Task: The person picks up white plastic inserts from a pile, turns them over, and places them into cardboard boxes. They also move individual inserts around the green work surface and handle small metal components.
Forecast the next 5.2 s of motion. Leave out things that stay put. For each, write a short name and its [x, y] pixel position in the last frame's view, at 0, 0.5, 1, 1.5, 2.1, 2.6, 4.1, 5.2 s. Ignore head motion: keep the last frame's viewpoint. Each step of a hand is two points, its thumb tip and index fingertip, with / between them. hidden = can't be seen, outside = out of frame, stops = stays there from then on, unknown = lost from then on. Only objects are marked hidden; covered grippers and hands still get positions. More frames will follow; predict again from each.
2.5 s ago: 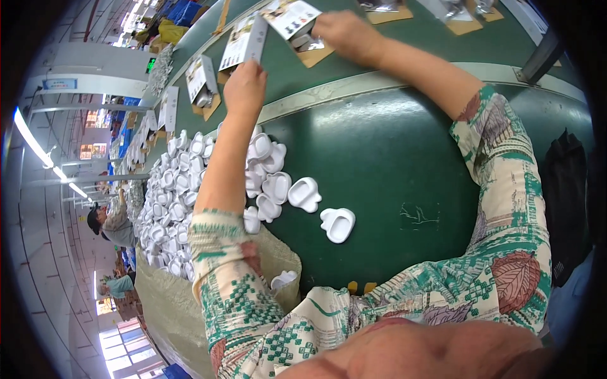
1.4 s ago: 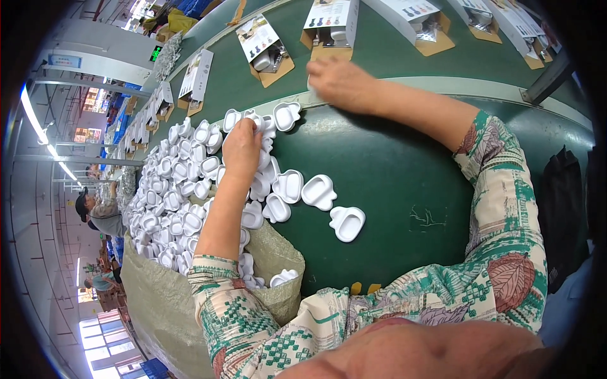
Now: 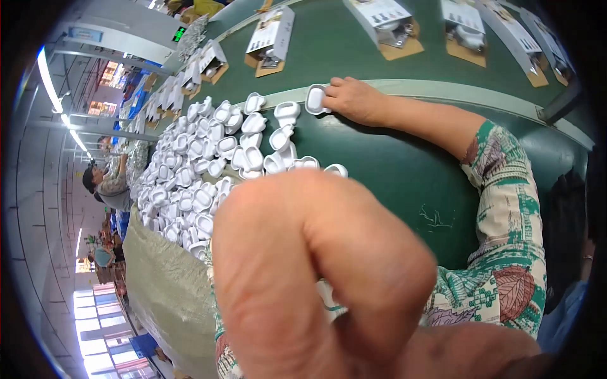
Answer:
white plastic insert: [317, 99] [319, 92] [325, 79] [353, 26] [417, 37] [446, 34] hidden hidden
white plastic insert: [254, 102] [254, 102] [276, 93] [311, 91] [274, 93] [271, 65] hidden hidden
white plastic insert: [287, 112] [287, 112] [287, 112] [287, 112] [287, 112] [287, 112] [321, 135] [360, 137]
white plastic insert: hidden hidden hidden hidden [284, 116] [284, 116] [312, 86] [385, 65]
white plastic insert: hidden hidden hidden hidden [286, 141] [286, 141] [314, 116] [350, 105]
left hand: [308, 328]/[334, 330] [291, 149]/[283, 152] [276, 108]/[271, 103] [307, 105]/[308, 100] [269, 106]/[267, 105] [265, 71]/[262, 73] [306, 92]/[297, 76] [308, 106]/[308, 99]
right hand: [330, 109]/[327, 106] [334, 102]/[331, 99] [337, 89]/[335, 85] [361, 35]/[360, 32] [361, 58]/[358, 55] [451, 38]/[447, 31] [437, 11]/[436, 10] [400, 69]/[394, 61]

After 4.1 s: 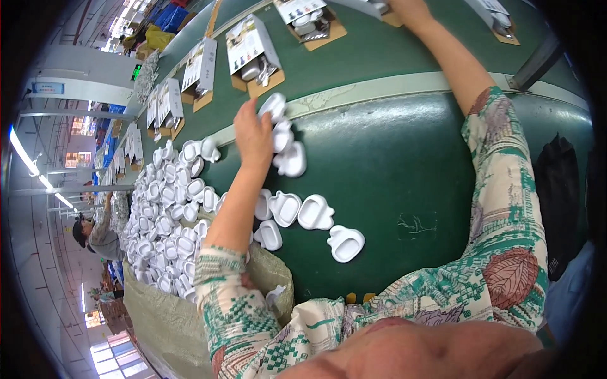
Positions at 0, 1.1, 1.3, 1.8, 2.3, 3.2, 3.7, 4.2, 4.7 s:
white plastic insert: [291, 159] [332, 150] [332, 150] [332, 150] [332, 150] [326, 153] [290, 48] hidden hidden
white plastic insert: [273, 107] [345, 69] [351, 44] [389, 33] hidden hidden hidden hidden hidden
white plastic insert: [282, 137] [316, 118] [316, 118] [316, 118] [326, 70] hidden hidden hidden hidden
white plastic insert: hidden [278, 110] [255, 106] [233, 75] hidden hidden hidden hidden hidden
white plastic insert: hidden hidden hidden hidden hidden [214, 111] [214, 111] [273, 80] [299, 67]
white plastic insert: hidden hidden hidden hidden hidden [244, 120] [254, 116] [258, 117] [262, 121]
white plastic insert: hidden hidden hidden hidden hidden [222, 130] [235, 123] stops
left hand: [269, 114]/[257, 99] [273, 128]/[271, 122] [256, 122]/[253, 118] [229, 80]/[227, 79] [257, 87]/[252, 84] [248, 142]/[238, 126] [254, 140]/[248, 124] [258, 137]/[253, 129] [257, 137]/[254, 133]
right hand: [390, 0]/outside [361, 69]/[354, 63] [368, 54]/[362, 47] [338, 96]/[326, 92] [344, 75]/[341, 70] [346, 163]/[341, 151] [306, 50]/[300, 47] [292, 82]/[283, 76] [304, 72]/[306, 65]

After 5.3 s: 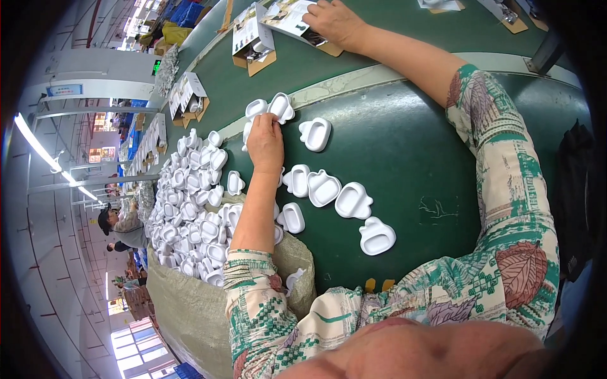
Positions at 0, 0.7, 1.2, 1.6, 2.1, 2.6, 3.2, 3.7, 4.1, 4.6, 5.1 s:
white plastic insert: [316, 134] [300, 76] hidden hidden hidden hidden hidden hidden hidden hidden hidden
white plastic insert: [281, 108] [283, 105] [279, 105] [282, 100] [280, 95] [298, 32] hidden hidden hidden hidden hidden
white plastic insert: [256, 109] [256, 109] [256, 109] [256, 109] [256, 109] [256, 109] [272, 91] [322, 20] [359, 5] outside outside
white plastic insert: hidden hidden hidden hidden [220, 131] [239, 115] [254, 94] [254, 94] [254, 94] [339, 59] [302, 38]
white plastic insert: hidden hidden hidden hidden hidden [233, 129] [250, 103] stops
white plastic insert: hidden hidden hidden hidden hidden [256, 130] [266, 118] [272, 117] stops
printed cardboard box: [299, 21] [369, 7] [369, 7] [369, 7] [369, 7] hidden hidden hidden hidden hidden hidden
printed cardboard box: hidden hidden hidden [208, 74] [208, 74] [208, 74] [208, 74] [208, 74] outside outside outside
left hand: [277, 122]/[275, 120] [279, 120]/[277, 118] [278, 121]/[275, 119] [270, 118]/[267, 114] [219, 142]/[211, 140] [266, 134]/[253, 123] [276, 126]/[268, 110] [281, 129]/[273, 111] stops
right hand: [317, 29]/[315, 24] [315, 78]/[309, 75] [295, 42]/[285, 40] [299, 105]/[295, 103] [298, 102]/[294, 101] [308, 36]/[302, 33] [290, 94]/[283, 88] [332, 27]/[333, 22] [357, 4]/outside [342, 66]/[342, 57] [307, 41]/[307, 38]

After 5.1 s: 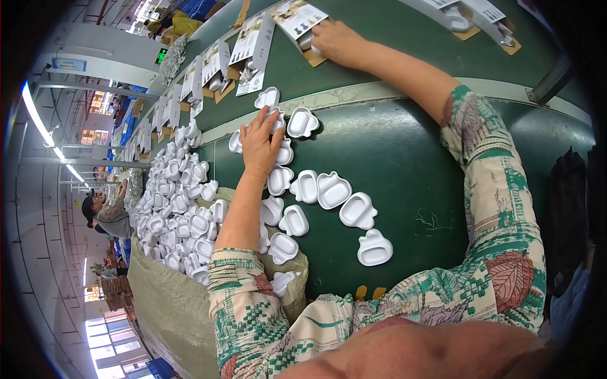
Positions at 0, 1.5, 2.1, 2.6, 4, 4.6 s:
white plastic insert: [302, 122] [294, 126] [309, 84] hidden hidden hidden
white plastic insert: [277, 121] [273, 118] [279, 104] [301, 78] hidden hidden
white plastic insert: [284, 153] [284, 153] [284, 153] [284, 153] [337, 88] hidden
white plastic insert: [333, 190] [333, 190] [333, 190] [333, 190] [307, 126] [312, 109]
white plastic insert: [304, 187] [304, 187] [304, 187] [304, 187] [304, 187] [336, 82]
white plastic insert: [280, 180] [280, 180] [280, 180] [280, 180] [272, 106] [279, 94]
left hand: [283, 131]/[278, 114] [278, 128]/[273, 117] [281, 128]/[276, 117] [298, 83]/[295, 84] [300, 122]/[291, 103] [303, 102]/[295, 89]
right hand: [322, 49]/[322, 46] [315, 139]/[309, 132] [320, 95]/[314, 90] [373, 23]/[372, 21] [351, 102]/[349, 98] [353, 81]/[351, 69]

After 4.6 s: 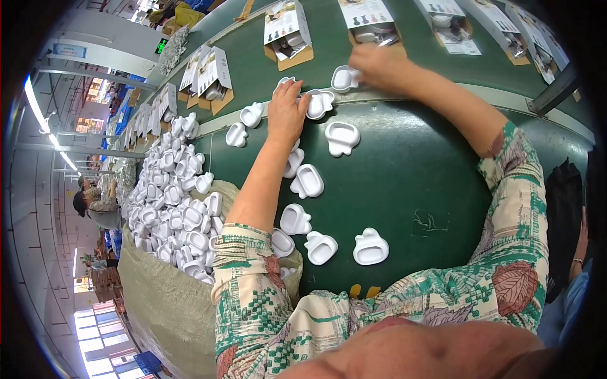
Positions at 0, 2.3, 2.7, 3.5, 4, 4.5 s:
white plastic insert: [319, 104] [301, 110] [295, 111] [310, 82] [340, 48] hidden
white plastic insert: [286, 86] [315, 71] [315, 48] hidden hidden hidden
white plastic insert: [251, 115] [251, 115] [238, 123] [298, 97] [348, 81] [364, 81]
white plastic insert: [236, 135] [236, 135] [236, 135] [236, 135] [236, 135] [336, 74]
white plastic insert: [306, 181] [306, 181] [306, 181] [306, 181] [331, 161] [351, 130]
left hand: [309, 97]/[301, 83] [289, 102]/[288, 91] [249, 141]/[237, 129] [288, 131]/[285, 110] [326, 166]/[332, 133] [332, 97]/[330, 81]
right hand: [360, 79]/[359, 67] [322, 83]/[316, 79] [325, 59]/[320, 55] [323, 114]/[320, 103] [354, 67]/[348, 61] [365, 75]/[369, 62]

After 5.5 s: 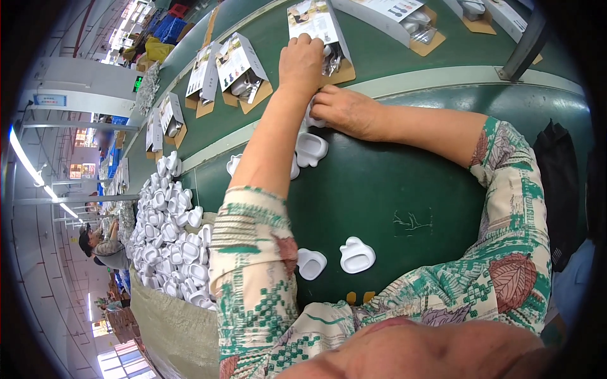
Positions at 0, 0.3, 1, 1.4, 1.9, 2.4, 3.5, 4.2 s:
white plastic insert: [314, 115] [320, 108] [300, 56] hidden hidden hidden hidden hidden
white plastic insert: [325, 51] [342, 45] hidden hidden hidden hidden hidden hidden
white plastic insert: [311, 149] [311, 149] [311, 149] [307, 146] [302, 86] [329, 53] hidden hidden
white plastic insert: [269, 190] [269, 190] [283, 117] [282, 114] [279, 114] [282, 82] hidden hidden
white plastic insert: hidden hidden [261, 144] [254, 139] [253, 139] hidden [252, 145] [291, 48]
printed cardboard box: hidden hidden [172, 116] [172, 116] [172, 116] [172, 116] [172, 116] [289, 30]
left hand: [317, 56]/[317, 50] [299, 103]/[295, 89] [302, 150]/[292, 121] [288, 129]/[282, 121] [285, 128]/[282, 120] [286, 91]/[280, 85] [260, 190]/[251, 169] [258, 186]/[249, 168]
right hand: [326, 124]/[320, 118] [332, 119]/[329, 111] [308, 56]/[306, 49] [319, 148]/[319, 133] [314, 76]/[310, 73] [346, 56]/[343, 48] [264, 148]/[259, 144] [296, 51]/[295, 46]

